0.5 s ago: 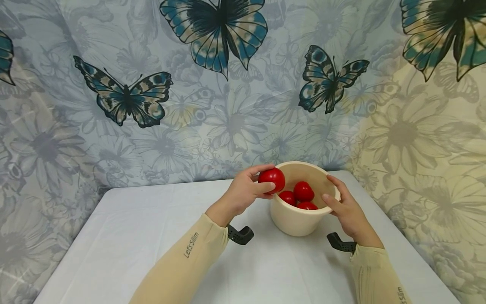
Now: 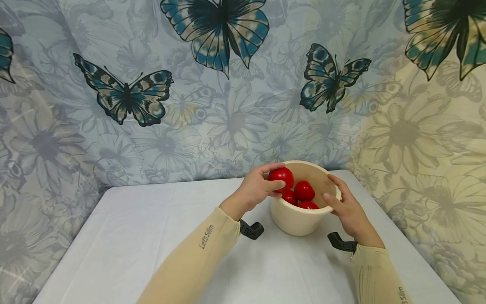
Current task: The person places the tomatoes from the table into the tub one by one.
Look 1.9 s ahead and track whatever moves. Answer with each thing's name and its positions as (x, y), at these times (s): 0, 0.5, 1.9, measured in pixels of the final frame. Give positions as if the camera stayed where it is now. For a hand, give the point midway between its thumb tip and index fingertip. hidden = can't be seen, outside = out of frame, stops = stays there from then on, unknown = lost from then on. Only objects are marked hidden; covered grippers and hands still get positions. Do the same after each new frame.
red tomato: (281, 180) (283, 181) (284, 194)
left hand: (292, 175) (295, 175) (273, 188)

